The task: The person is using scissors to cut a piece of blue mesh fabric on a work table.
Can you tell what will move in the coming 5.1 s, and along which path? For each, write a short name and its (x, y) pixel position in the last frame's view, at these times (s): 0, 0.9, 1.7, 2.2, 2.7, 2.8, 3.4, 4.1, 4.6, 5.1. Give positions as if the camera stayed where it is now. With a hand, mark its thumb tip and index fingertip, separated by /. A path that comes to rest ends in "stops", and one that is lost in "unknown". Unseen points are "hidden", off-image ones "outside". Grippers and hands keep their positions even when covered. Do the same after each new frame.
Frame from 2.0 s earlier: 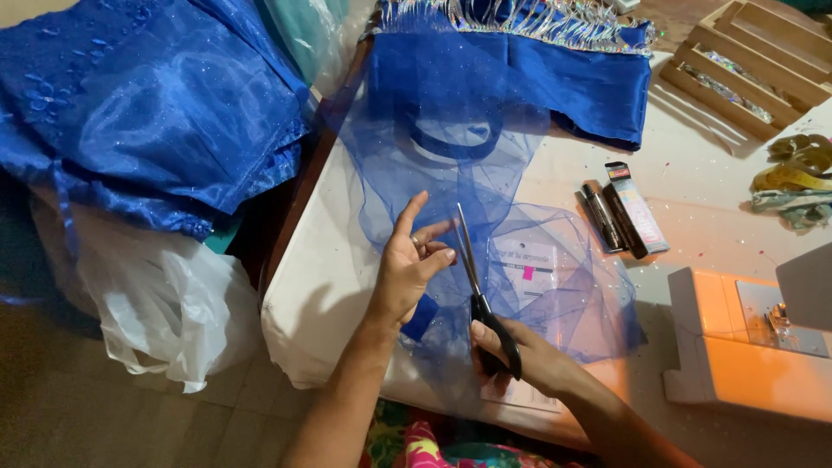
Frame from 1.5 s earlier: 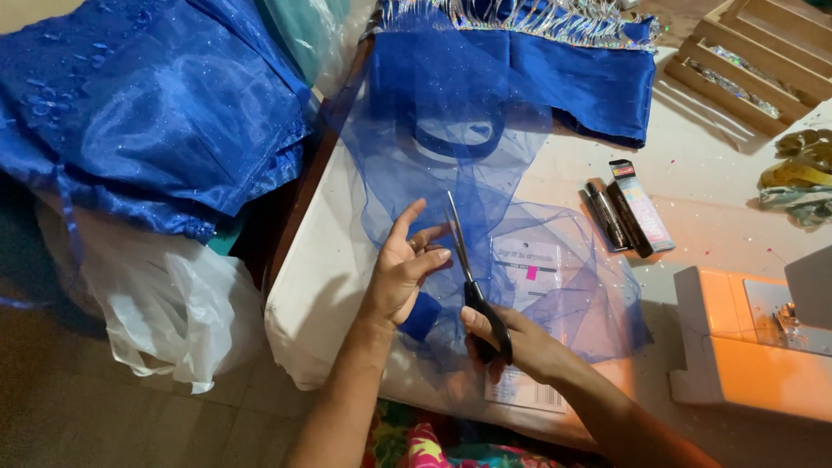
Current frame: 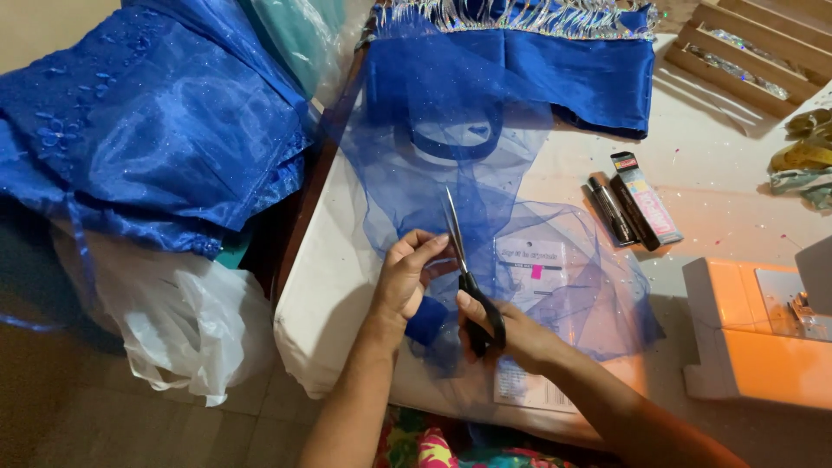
black-handled scissors: (468, 282) (462, 272) (464, 265) (460, 245) (460, 244) (459, 244) (462, 258) (453, 240) (454, 241) (455, 275)
left hand: (448, 235)/(440, 244) (450, 240)/(436, 248) (444, 198)/(440, 201) (448, 207)/(443, 210) (448, 206)/(443, 211) (449, 206)/(444, 211) (440, 170)/(433, 176) (434, 194)/(431, 197) (436, 194)/(431, 198) (421, 190)/(417, 194)
right hand: (456, 293)/(459, 329) (448, 282)/(457, 327) (454, 278)/(458, 318) (447, 261)/(455, 298) (445, 260)/(457, 296) (444, 259)/(457, 295) (451, 273)/(464, 309) (440, 258)/(453, 289) (445, 259)/(459, 292) (445, 296)/(460, 325)

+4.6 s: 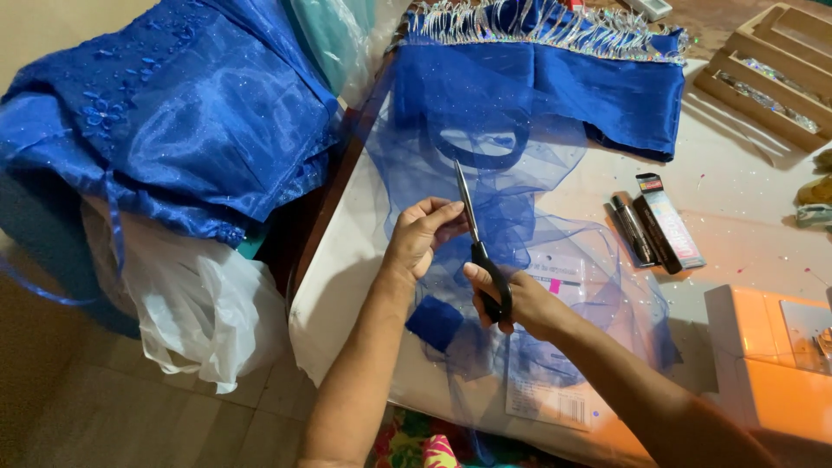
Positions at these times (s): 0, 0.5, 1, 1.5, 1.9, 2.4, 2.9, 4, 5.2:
black-handled scissors: (477, 248) (475, 282) (455, 257) (454, 252) (454, 255) (464, 269) (538, 271) outside (501, 343)
sheer blue mesh fabric: (498, 243) (495, 248) (496, 246) (497, 245) (498, 245) (500, 245) (499, 251) (518, 263) (513, 254)
left hand: (462, 201)/(456, 204) (448, 195)/(443, 200) (436, 213)/(431, 212) (437, 213)/(433, 210) (438, 211)/(434, 213) (435, 209)/(430, 209) (469, 179)/(472, 171) (529, 212)/(512, 132) (376, 229)/(379, 229)
right hand: (468, 266)/(479, 300) (465, 302)/(477, 332) (444, 275)/(456, 304) (444, 270)/(454, 298) (443, 272)/(456, 304) (453, 288)/(468, 321) (521, 319)/(523, 308) (749, 42)/outside (500, 388)/(501, 360)

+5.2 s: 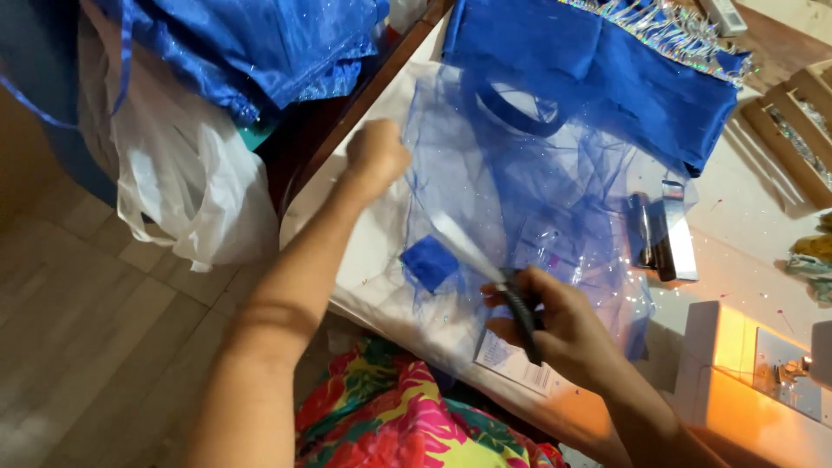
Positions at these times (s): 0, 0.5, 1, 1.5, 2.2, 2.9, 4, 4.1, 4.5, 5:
black-handled scissors: (504, 286) (535, 299) (553, 330) (553, 314) (537, 342) (534, 326) (545, 350) (547, 354) (543, 345) (514, 320)
left hand: (399, 149)/(401, 151) (420, 196)/(438, 206) (434, 212)/(444, 204) (470, 288)/(470, 281) (426, 216)/(431, 215) (432, 240)/(434, 210) (418, 237)/(421, 208) (419, 236)/(421, 208) (422, 236)/(425, 208) (419, 231)/(416, 206)
right hand: (491, 326)/(499, 302) (505, 347)/(513, 320) (558, 381)/(534, 362) (558, 366)/(541, 364) (555, 384)/(557, 399) (549, 373)/(545, 382) (567, 391)/(568, 400) (571, 396)/(560, 393) (564, 389)/(560, 398) (523, 367)/(533, 375)

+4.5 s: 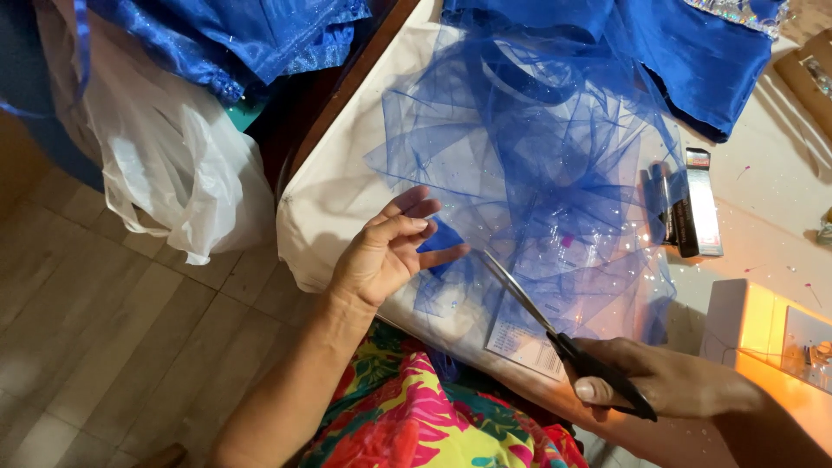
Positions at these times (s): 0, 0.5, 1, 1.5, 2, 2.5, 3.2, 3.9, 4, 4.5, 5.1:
black-handled scissors: (555, 337) (523, 312) (515, 299) (518, 304) (516, 304) (516, 303) (514, 305) (512, 321) (508, 315) (494, 298) (491, 293)
sheer blue mesh fabric: (541, 199) (534, 196) (523, 196) (525, 200) (526, 198) (528, 196) (530, 194) (528, 197) (529, 195) stops
left hand: (423, 225)/(425, 193) (419, 219)/(415, 191) (419, 220)/(421, 199) (461, 272)/(463, 230) (460, 275)/(463, 224) (462, 274)/(463, 225) (465, 277)/(464, 226) (440, 256)/(444, 206) (442, 259)/(446, 206) (439, 257)/(439, 201) (448, 264)/(446, 205)
right hand: (578, 385)/(573, 390) (535, 364)/(545, 368) (528, 351)/(536, 359) (533, 357)/(536, 363) (527, 359)/(528, 356) (524, 354)/(533, 357) (524, 350)/(531, 363) (518, 368)/(521, 369) (513, 364)/(516, 362) (500, 347)/(505, 352) (500, 339)/(492, 344)

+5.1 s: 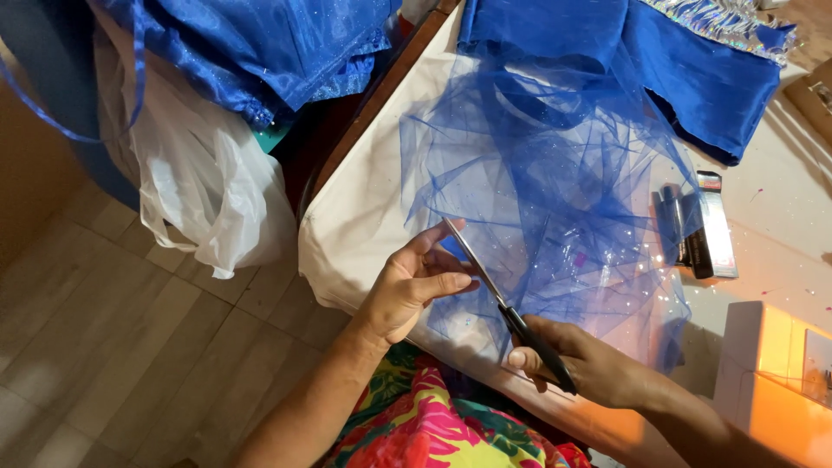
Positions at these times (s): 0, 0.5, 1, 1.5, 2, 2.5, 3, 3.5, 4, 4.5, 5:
black-handled scissors: (506, 311) (510, 321) (513, 324) (497, 307) (498, 304) (504, 321) (500, 327) (490, 312) (506, 361) (489, 359) (468, 333)
sheer blue mesh fabric: (546, 212) (546, 213) (536, 217) (532, 214) (532, 214) (536, 215) (541, 216) (538, 216) (542, 219) (545, 218) (513, 225)
left hand: (464, 281)/(462, 225) (448, 267)/(450, 215) (446, 257)/(451, 207) (443, 262)/(449, 207) (444, 263)/(447, 207) (432, 261)/(443, 209) (447, 267)/(458, 214) (441, 267)/(450, 215) (407, 208)/(397, 264) (386, 239)/(382, 240) (281, 200)/(351, 204)
right hand: (514, 356)/(506, 361) (517, 364)/(523, 375) (520, 370)/(519, 376) (503, 359)/(515, 363) (504, 350)/(508, 355) (507, 368)/(516, 373) (501, 374)/(514, 376) (491, 358)/(501, 363) (503, 408)/(532, 411) (488, 407)/(506, 401) (472, 379)/(494, 384)

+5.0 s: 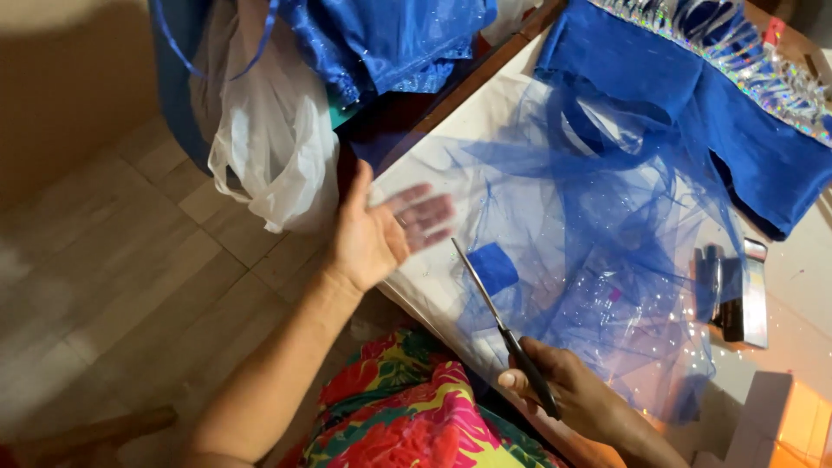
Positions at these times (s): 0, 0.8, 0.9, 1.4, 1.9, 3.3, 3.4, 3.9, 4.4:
black-handled scissors: (504, 333) (501, 316) (499, 311) (490, 296) (483, 285) (459, 278) (453, 273) (446, 264) (445, 263)
left hand: (368, 167)/(430, 185) (407, 216)/(423, 194) (406, 215)/(421, 192) (401, 208)/(415, 186) (403, 212)/(416, 190) (381, 204)/(393, 181) (380, 205)/(393, 181) stops
right hand: (502, 376)/(520, 387) (511, 359)/(510, 365) (507, 356)/(510, 362) (495, 339)/(512, 349) (487, 328)/(503, 343) (463, 317)/(482, 334) (456, 311)/(479, 329) (446, 300)/(465, 315) (441, 301)/(471, 317)

